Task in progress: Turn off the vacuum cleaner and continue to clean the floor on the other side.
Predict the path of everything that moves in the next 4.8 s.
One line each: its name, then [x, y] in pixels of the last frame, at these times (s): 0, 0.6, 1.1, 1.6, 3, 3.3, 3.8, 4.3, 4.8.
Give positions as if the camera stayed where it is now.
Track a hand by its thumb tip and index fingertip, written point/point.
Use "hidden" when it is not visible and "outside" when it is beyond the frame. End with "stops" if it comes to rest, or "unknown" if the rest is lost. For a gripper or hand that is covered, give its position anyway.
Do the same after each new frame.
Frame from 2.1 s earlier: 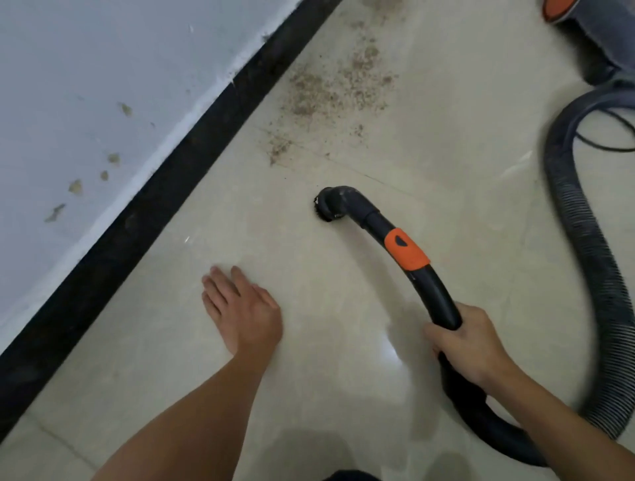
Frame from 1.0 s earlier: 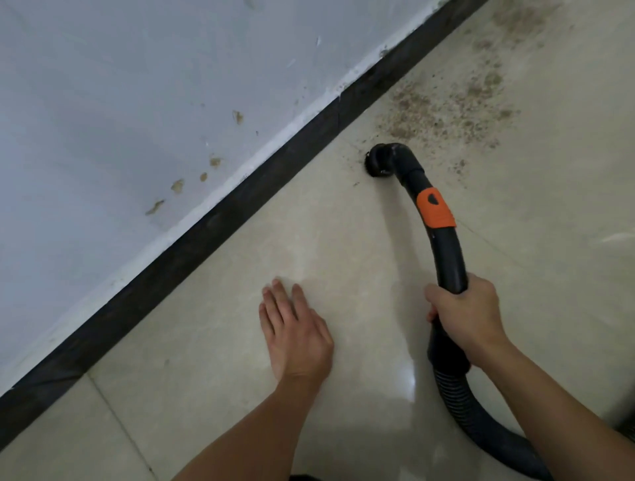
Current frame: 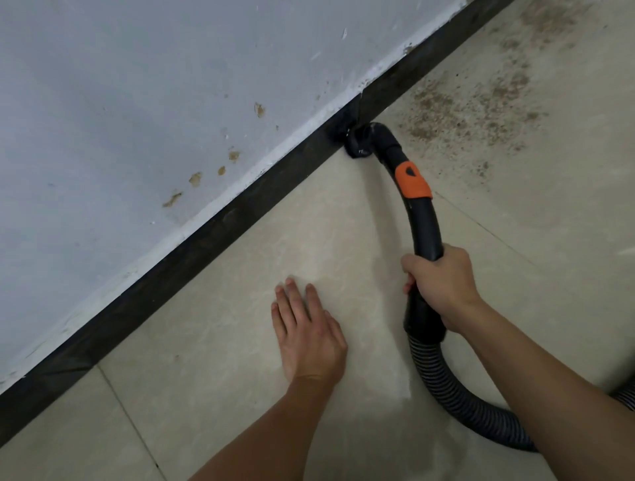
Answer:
black vacuum hose handle with orange slider and brush nozzle: [413, 181] [401, 243] outside [565, 268] [475, 127] [491, 185] [593, 233] [631, 259] outside
left hand: [324, 314]/[305, 291] [320, 313]/[299, 288] [364, 284]/[360, 252] [387, 240]/[366, 223] [390, 243]/[365, 230] [388, 241]/[362, 228] [391, 238]/[364, 221] stops
right hand: [406, 264]/[412, 264] [428, 330]/[437, 331] outside [579, 367]/[592, 366] [477, 205]/[483, 207] [513, 258]/[530, 261] [596, 302]/[616, 325] [620, 330]/[632, 337] outside

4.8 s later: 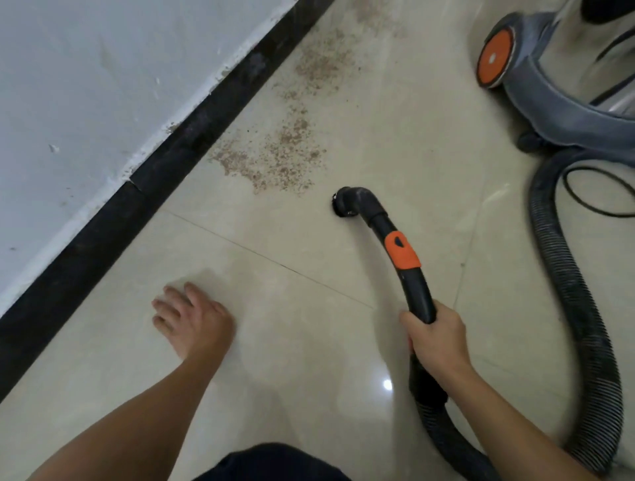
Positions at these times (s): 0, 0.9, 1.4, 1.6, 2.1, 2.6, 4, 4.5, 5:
black vacuum hose handle with orange slider and brush nozzle: [402, 250] [386, 207] [332, 212] [325, 209] [299, 175] [274, 174] [261, 162] [275, 153] [279, 161]
left hand: [208, 306]/[184, 292] [231, 253]/[208, 242] [230, 252]/[207, 244] [227, 248]/[207, 242] [228, 251]/[207, 243] [228, 247]/[207, 240] [227, 247]/[204, 237] [228, 247]/[205, 236] [226, 246]/[201, 233]
right hand: [406, 316]/[413, 325] [382, 269]/[390, 276] [338, 271]/[345, 272] [333, 263]/[339, 263] [308, 231]/[318, 234] [290, 225]/[296, 227] [282, 225]/[289, 224] [286, 215]/[293, 217] [294, 214]/[301, 217]

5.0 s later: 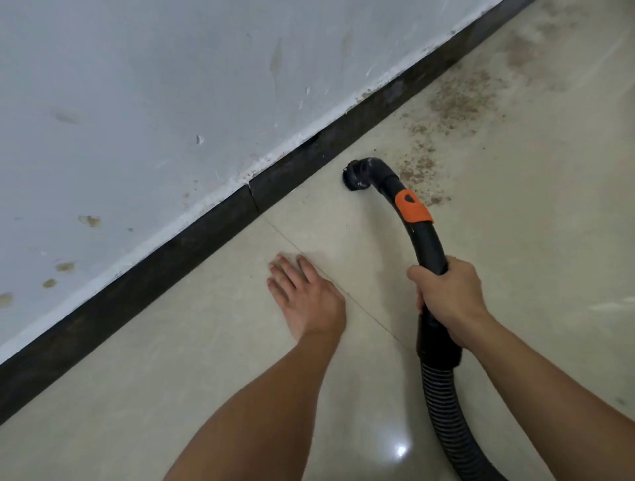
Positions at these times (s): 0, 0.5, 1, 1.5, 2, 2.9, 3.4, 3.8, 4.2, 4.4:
black vacuum hose handle with orange slider and brush nozzle: [413, 206] [347, 230] [377, 311] [350, 301] [571, 292] [498, 224] [435, 178] [453, 197] [426, 201] [413, 176]
left hand: [317, 279]/[294, 256] [248, 330]/[236, 310] [247, 330]/[236, 309] [238, 340]/[233, 309] [342, 249]/[328, 230] [353, 239]/[326, 226] [349, 245]/[324, 233] [347, 245]/[327, 227] [329, 284]/[307, 265] [328, 283]/[306, 265]
right hand: [412, 272]/[419, 277] [353, 300]/[361, 301] [399, 406]/[410, 408] [379, 379]/[394, 381] [552, 373]/[563, 387] [510, 289]/[525, 288] [445, 241]/[454, 245] [467, 266]/[476, 270] [434, 265]/[441, 268] [416, 238]/[421, 239]

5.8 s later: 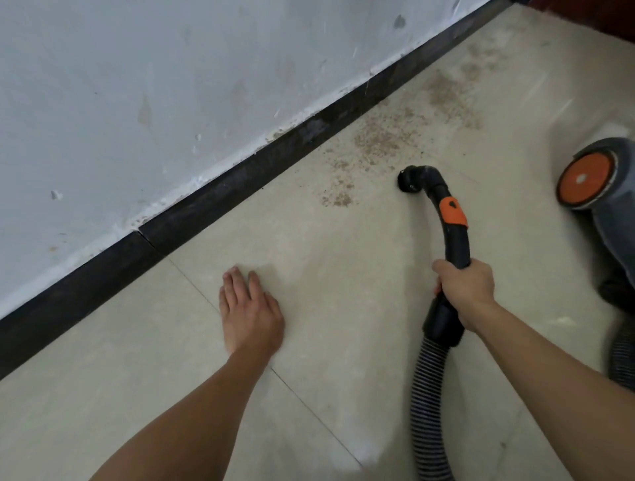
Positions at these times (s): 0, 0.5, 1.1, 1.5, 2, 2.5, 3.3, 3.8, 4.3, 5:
black vacuum hose handle with orange slider and brush nozzle: [453, 212] [493, 315] [517, 312] [417, 250] [385, 214] [345, 190] [434, 220] [400, 202] [384, 152] [370, 167]
left hand: [265, 290]/[246, 269] [263, 294]/[246, 273] [276, 295]/[265, 282] [281, 291]/[263, 269] [280, 291]/[262, 270] [281, 293]/[264, 274] [290, 252]/[277, 241] [298, 222]/[279, 212] stops
right hand: [436, 267]/[439, 272] [501, 404]/[511, 410] [502, 390]/[507, 401] [415, 317]/[421, 321] [384, 275]/[389, 276] [350, 248]/[354, 248] [432, 283]/[437, 287] [403, 258]/[410, 262] [391, 202]/[396, 203] [380, 218]/[389, 217]

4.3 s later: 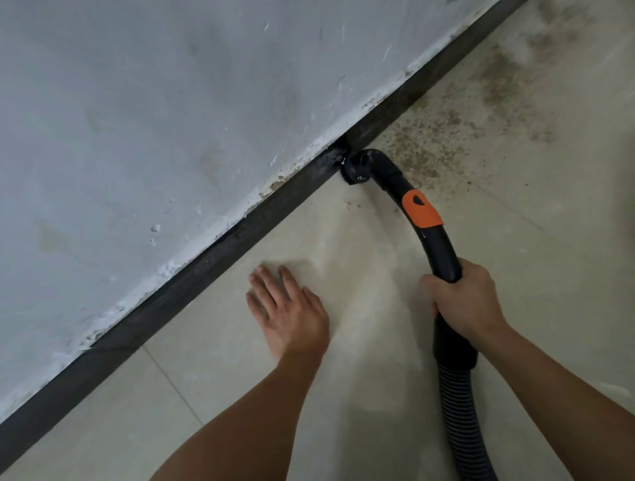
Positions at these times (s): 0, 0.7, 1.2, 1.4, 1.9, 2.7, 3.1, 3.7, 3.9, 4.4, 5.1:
black vacuum hose handle with orange slider and brush nozzle: [422, 209] [401, 232] [577, 324] [510, 289] [511, 260] [462, 182] [438, 220] [616, 290] [573, 283] [553, 269] [558, 205]
left hand: [303, 293]/[279, 277] [304, 292]/[277, 274] [303, 291]/[277, 271] [303, 294]/[278, 272] [341, 254]/[317, 239] stops
right hand: [427, 282]/[435, 285] [413, 308]/[426, 310] [570, 413]/[588, 430] [510, 372]/[523, 380] [510, 337]/[521, 344] [467, 250]/[476, 255] [457, 289]/[470, 289] [591, 371]/[607, 386] [570, 361]/[584, 370] [552, 347]/[567, 354] [542, 278]/[552, 283]

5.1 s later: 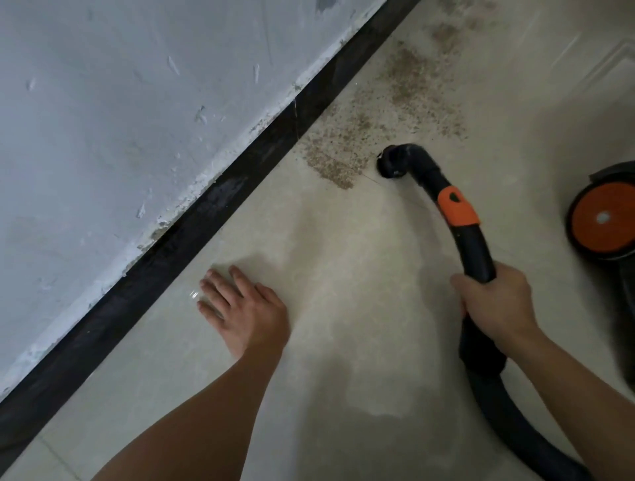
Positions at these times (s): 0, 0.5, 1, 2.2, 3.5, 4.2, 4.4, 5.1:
black vacuum hose handle with orange slider and brush nozzle: [457, 206] [426, 215] [400, 228] [376, 178] [384, 127] [473, 229] [538, 237] [452, 209]
left hand: [257, 290]/[230, 276] [257, 289]/[230, 276] [257, 287]/[230, 274] [258, 289]/[232, 276] [259, 290]/[233, 277] [256, 288]/[228, 276] [262, 288]/[241, 271] [314, 220]/[296, 206]
right hand: [455, 282]/[464, 287] [430, 293]/[440, 295] [411, 302]/[424, 307] [389, 243]/[400, 252] [396, 210]/[404, 211] [498, 308]/[509, 304] [548, 314]/[563, 312] [464, 278]/[471, 269]

